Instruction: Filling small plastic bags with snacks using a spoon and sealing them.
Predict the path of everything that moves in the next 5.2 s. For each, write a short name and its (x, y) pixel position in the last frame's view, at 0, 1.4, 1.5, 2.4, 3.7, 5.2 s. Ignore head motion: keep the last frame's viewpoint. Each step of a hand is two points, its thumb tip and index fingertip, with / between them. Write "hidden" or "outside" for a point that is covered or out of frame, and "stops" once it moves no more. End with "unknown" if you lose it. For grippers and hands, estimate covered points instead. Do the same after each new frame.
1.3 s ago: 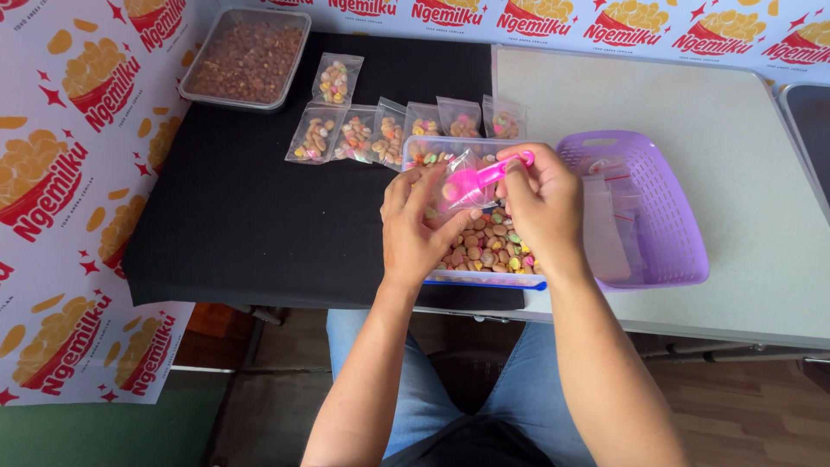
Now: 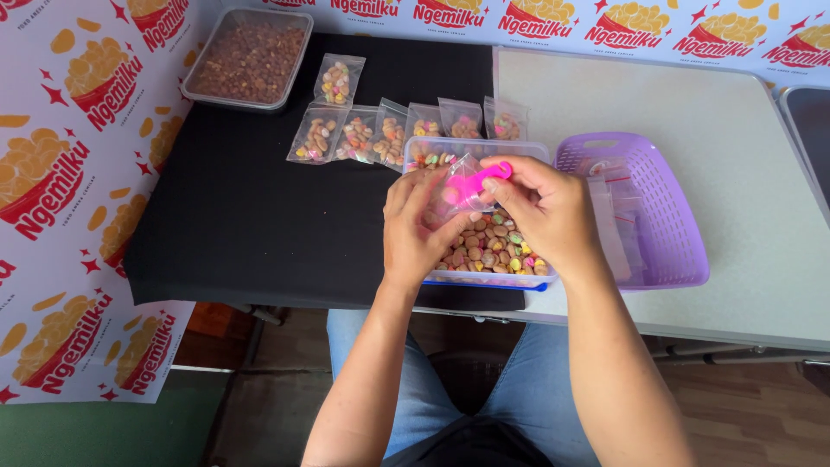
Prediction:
pink plastic spoon: (477, 180) (556, 157) (543, 165) (514, 190) stops
right hand: (485, 178)/(478, 165) (587, 151)/(579, 145) (569, 157)/(564, 152) (511, 186)/(507, 184) stops

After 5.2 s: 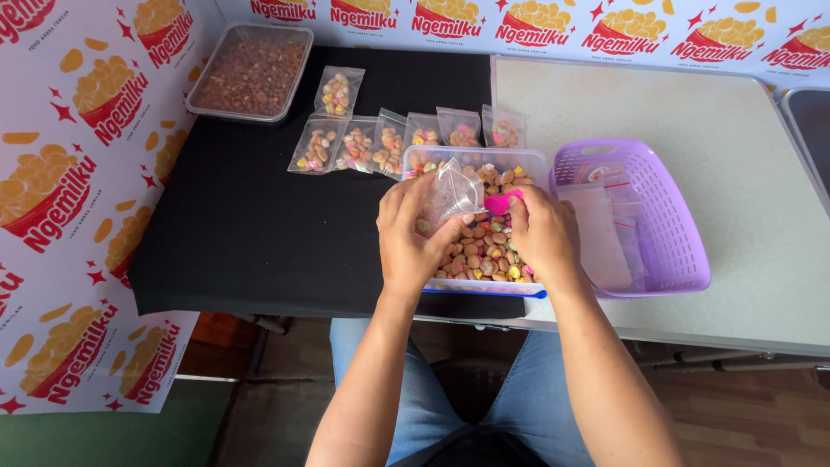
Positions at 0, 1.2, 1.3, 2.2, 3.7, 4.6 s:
pink plastic spoon: (508, 201) (506, 207) (506, 206) (508, 204) (521, 180) (523, 170)
right hand: (512, 197)/(509, 196) (511, 202)/(509, 200) (513, 202)/(510, 200) (512, 198)/(511, 198) (548, 170)/(533, 170) (553, 157)/(539, 155)

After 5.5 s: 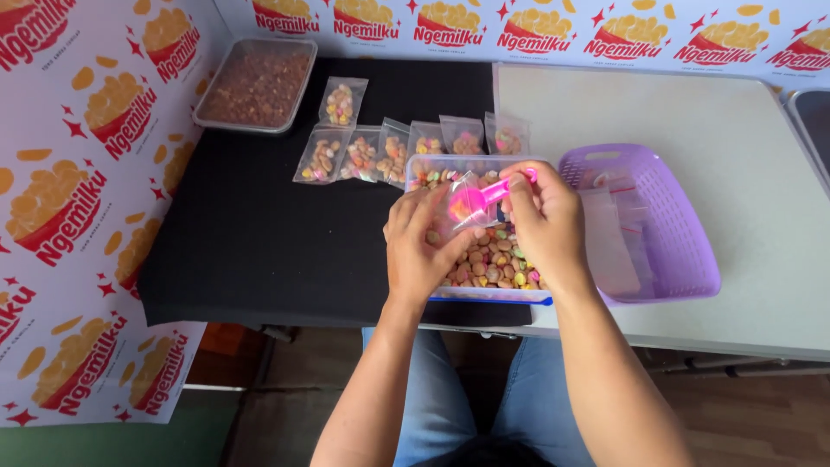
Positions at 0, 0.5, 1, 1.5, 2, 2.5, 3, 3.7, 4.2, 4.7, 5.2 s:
pink plastic spoon: (493, 193) (479, 199) (501, 198) (517, 191) (547, 185) (517, 193) (499, 205) (500, 204) (550, 169) (504, 189) (488, 196)
left hand: (485, 236)/(450, 189) (483, 235)/(447, 188) (487, 242)/(453, 190) (485, 239)/(452, 191) (479, 232)/(438, 185) (475, 227)/(433, 182) (475, 225)/(433, 180) (478, 226)/(434, 180) (483, 233)/(444, 189) (487, 237)/(451, 191) (487, 240)/(453, 189)
right hand: (517, 179)/(501, 176) (502, 185)/(487, 177) (528, 189)/(513, 187) (544, 177)/(527, 174) (564, 181)/(553, 172) (528, 190)/(522, 186) (510, 193)/(505, 196) (515, 191)/(505, 195) (580, 155)/(564, 154) (531, 175)/(513, 175) (514, 183)/(500, 178)

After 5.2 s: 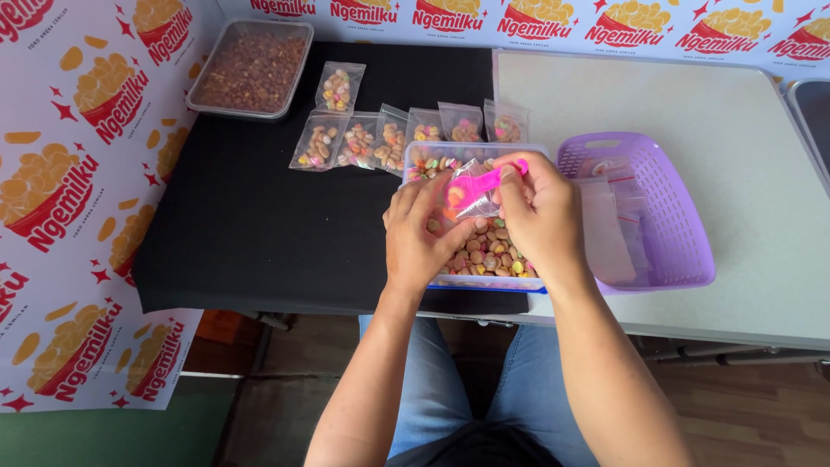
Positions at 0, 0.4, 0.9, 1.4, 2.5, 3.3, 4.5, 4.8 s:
pink plastic spoon: (486, 182) (491, 181) (487, 187) (490, 195) (541, 169) (507, 197) (492, 191) (491, 189)
small clear zip bag: (462, 196) (460, 197) (459, 197) (460, 195) (443, 187) (438, 192) (451, 191) (452, 192)
left hand: (484, 226)/(451, 176) (485, 225)/(449, 177) (483, 224)/(447, 175) (482, 226)/(446, 175) (469, 210)/(432, 164) (463, 214)/(424, 166) (474, 218)/(439, 166) (474, 219)/(439, 168)
right hand: (513, 169)/(499, 164) (515, 171)/(504, 165) (510, 182)/(498, 173) (516, 193)/(501, 184) (568, 171)/(557, 161) (518, 187)/(511, 184) (503, 181)/(501, 183) (501, 182)/(496, 190)

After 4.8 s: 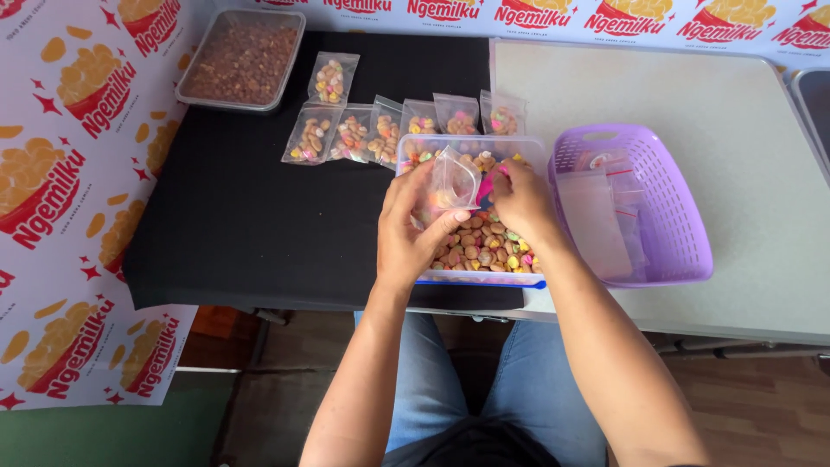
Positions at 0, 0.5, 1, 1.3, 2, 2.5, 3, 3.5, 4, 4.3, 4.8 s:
pink plastic spoon: (488, 183) (490, 183) (521, 158) (549, 140) (519, 161) (499, 169) (483, 176) (486, 181) (490, 191) (491, 191) (551, 173)
left hand: (469, 214)/(433, 161) (465, 210)/(423, 162) (471, 213)/(431, 168) (475, 217)/(440, 170) (480, 219)/(446, 170) (481, 222)/(447, 174) (481, 225)/(445, 169) (481, 225)/(449, 172) (481, 226)/(444, 172) (483, 227)/(447, 173) (475, 216)/(436, 171)
right hand: (498, 176)/(493, 184) (507, 172)/(495, 182) (551, 150)/(534, 145) (584, 133)/(567, 124) (550, 150)/(532, 143) (531, 159)/(515, 151) (498, 169)/(494, 159) (493, 183)/(496, 166) (507, 188)/(495, 184) (510, 190)/(497, 186) (582, 172)/(569, 161)

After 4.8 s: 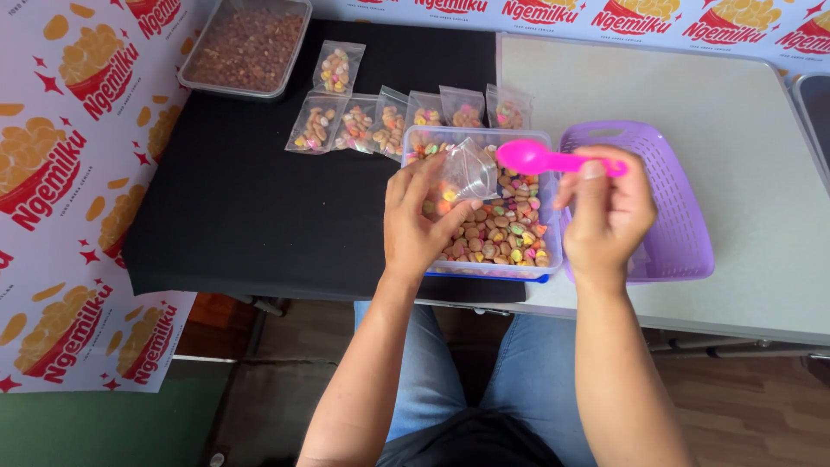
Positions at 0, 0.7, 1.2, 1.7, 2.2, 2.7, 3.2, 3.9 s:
pink plastic spoon: (560, 162) (510, 181) (513, 165) (507, 171) (500, 172) (494, 172) (492, 160) (529, 147)
right hand: (592, 162)/(579, 151) (519, 179)/(510, 172) (520, 165)/(512, 160) (512, 169)/(506, 167) (508, 155)/(509, 163) (497, 153)/(499, 159) (494, 159)/(489, 166) (559, 126)/(544, 129)

